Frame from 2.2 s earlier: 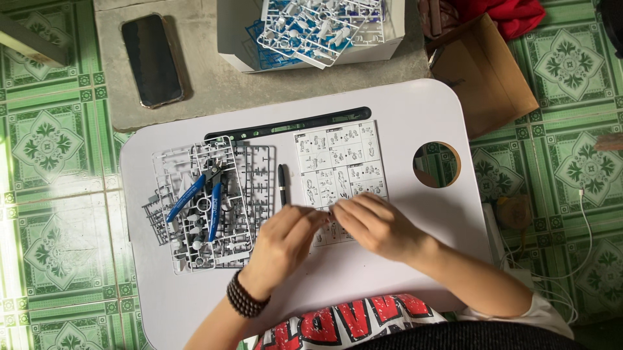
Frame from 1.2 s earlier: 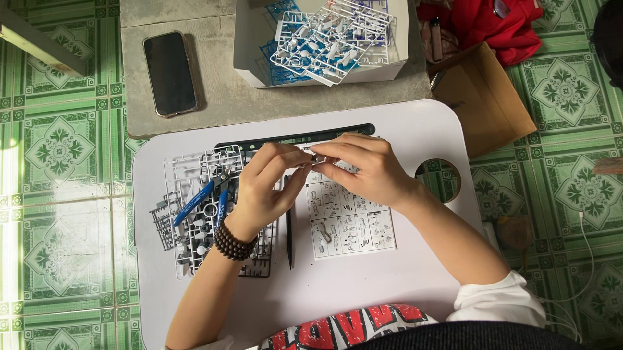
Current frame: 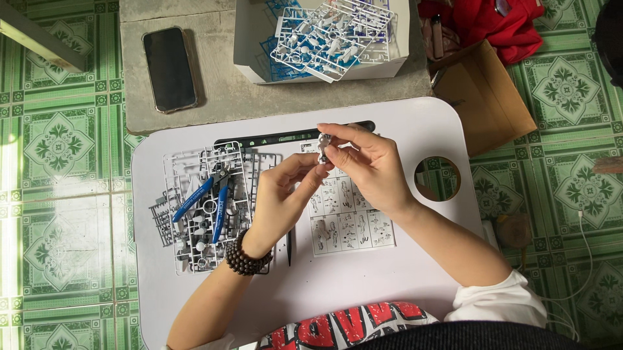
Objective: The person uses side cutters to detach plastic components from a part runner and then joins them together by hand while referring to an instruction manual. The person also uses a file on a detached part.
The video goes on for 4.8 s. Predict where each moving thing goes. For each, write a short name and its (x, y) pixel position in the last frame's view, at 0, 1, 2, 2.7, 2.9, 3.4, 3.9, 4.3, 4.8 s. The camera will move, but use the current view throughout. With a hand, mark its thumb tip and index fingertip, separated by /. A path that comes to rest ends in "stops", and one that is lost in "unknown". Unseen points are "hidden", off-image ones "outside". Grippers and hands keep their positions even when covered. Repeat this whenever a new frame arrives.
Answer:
white and gray model subassembly: (323, 149) (323, 165) (325, 164) (327, 167) (327, 167) (335, 165) (341, 201) (336, 209) hidden
left hand: (325, 169)/(328, 162) (309, 180)/(315, 179) (315, 178)/(321, 177) (315, 179)/(321, 181) (314, 178)/(322, 182) (321, 180)/(329, 181) (331, 214)/(326, 205) (326, 217)/(325, 209) (321, 212)/(320, 206)
right hand: (326, 149)/(320, 128) (326, 166)/(319, 153) (329, 160)/(319, 152) (331, 165)/(319, 157) (331, 164)/(321, 159) (340, 164)/(328, 151) (347, 202)/(349, 190) (348, 214)/(344, 203) (348, 209)/(340, 203)

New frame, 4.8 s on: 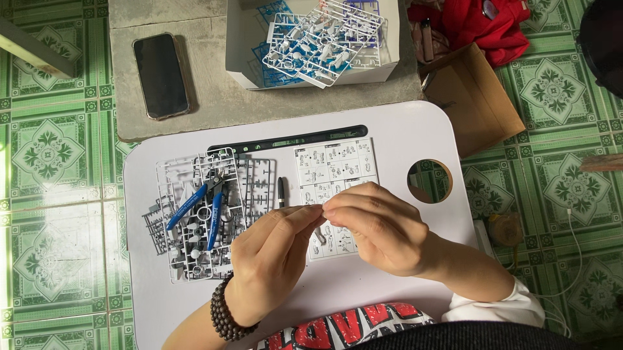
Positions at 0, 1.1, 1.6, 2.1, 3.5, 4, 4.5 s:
white and gray model subassembly: hidden (326, 236) (323, 233) (321, 224) (350, 178) (348, 185) (335, 183)
small light gray model armor piece: (320, 236) (320, 236) (320, 236) (320, 236) (320, 236) (317, 240) (287, 222)
left hand: (315, 218)/(315, 212) (325, 243)/(324, 245) (321, 235)/(321, 241) (319, 226)/(321, 232) (299, 222)/(301, 208) (309, 246)/(315, 231) (278, 215)/(292, 226)
right hand: (342, 215)/(334, 209) (348, 240)/(343, 240) (343, 238)/(339, 238) (339, 229)/(335, 228) (347, 189)/(343, 167) (346, 195)/(343, 179) (332, 192)/(331, 174)

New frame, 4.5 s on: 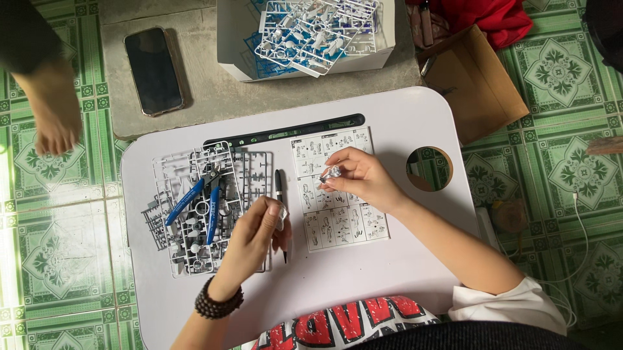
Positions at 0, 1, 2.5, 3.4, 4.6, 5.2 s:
white and gray model subassembly: (331, 174) (316, 179) stops
small light gray model armor piece: (281, 214) (290, 185) (298, 184) hidden hidden hidden
left hand: (273, 208)/(288, 218) (278, 192)/(290, 178) (303, 194)/(298, 176) (318, 188)/(320, 183) (310, 187)/(322, 177) (310, 188)/(319, 184)
right hand: (328, 183)/(327, 165) (319, 188)/(310, 169) (316, 194)/(308, 173) (321, 197)/(312, 178) stops

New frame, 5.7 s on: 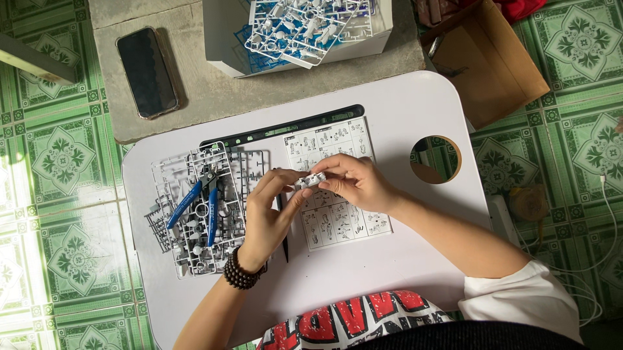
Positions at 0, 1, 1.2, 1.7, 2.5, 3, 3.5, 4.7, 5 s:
white and gray model subassembly: (315, 180) (311, 191) (313, 194) (319, 204) (318, 198) (318, 203) (326, 203) hidden hidden
small light gray model armor piece: (302, 183) (301, 195) (302, 200) (302, 200) (301, 201) hidden hidden hidden hidden
left hand: (309, 191)/(303, 181) (311, 198)/(310, 190) (312, 202)/(309, 195) (316, 210)/(312, 209) (311, 206)/(306, 205) (309, 199)/(306, 213) (316, 205)/(318, 201) (315, 213)/(316, 214) (310, 208)/(313, 212)
right hand: (322, 183)/(314, 171) (324, 190)/(315, 187) (321, 196)/(308, 184) (323, 203)/(311, 199) (328, 201)/(319, 200) (317, 206)/(310, 200) (325, 205)/(317, 200) stops

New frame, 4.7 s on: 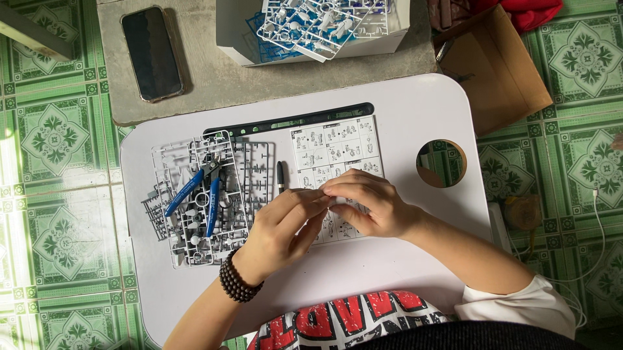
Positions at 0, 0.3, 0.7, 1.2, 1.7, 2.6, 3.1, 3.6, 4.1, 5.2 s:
white and gray model subassembly: hidden hidden hidden (344, 210) (337, 210) (334, 217) (336, 205) (342, 214) (333, 197) (342, 171)
small light gray model armor piece: hidden hidden hidden (329, 216) (324, 214) (315, 218) (324, 206) (322, 203) (319, 199) hidden
left hand: (325, 208)/(327, 209) (321, 202)/(323, 207) (318, 205)/(317, 214) (328, 217)/(331, 208) (326, 215)/(327, 208) (322, 229)/(314, 226) (327, 215)/(324, 204) (325, 218)/(332, 215) (323, 202)/(326, 194) (318, 200)/(321, 189)
right hand: (332, 204)/(324, 193) (334, 200)/(325, 197) (335, 199)/(328, 200) (350, 221)/(343, 204) (337, 214)/(329, 203) (336, 248)/(324, 206) (337, 210)/(334, 200) (342, 219)/(337, 211) (338, 197)/(329, 188) (338, 164)/(332, 158)

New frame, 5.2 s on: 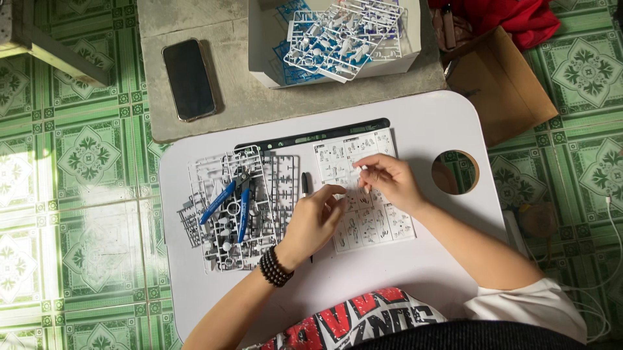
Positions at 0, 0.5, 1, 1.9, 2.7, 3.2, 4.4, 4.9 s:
white and gray model subassembly: (365, 179) (363, 156) (329, 153) (324, 144) (332, 153) (368, 130) hidden hidden
blue-handled side cutters: (236, 194) (236, 194) (236, 194) (236, 194) (236, 194) (236, 194) (236, 194) (243, 207)
left hand: (346, 205)/(348, 195) (357, 204)/(331, 175) (339, 176)/(327, 162) (325, 157)/(321, 159) (331, 181)/(323, 165) (319, 277)/(311, 225) (245, 224)/(214, 190) (267, 234)/(225, 190)
right hand: (361, 173)/(355, 167) (374, 152)/(364, 140) (332, 147)/(327, 141) (323, 148)/(325, 146) (329, 160)/(322, 153) (365, 145)/(363, 125) (316, 171)/(315, 160) (240, 152)/(243, 151)

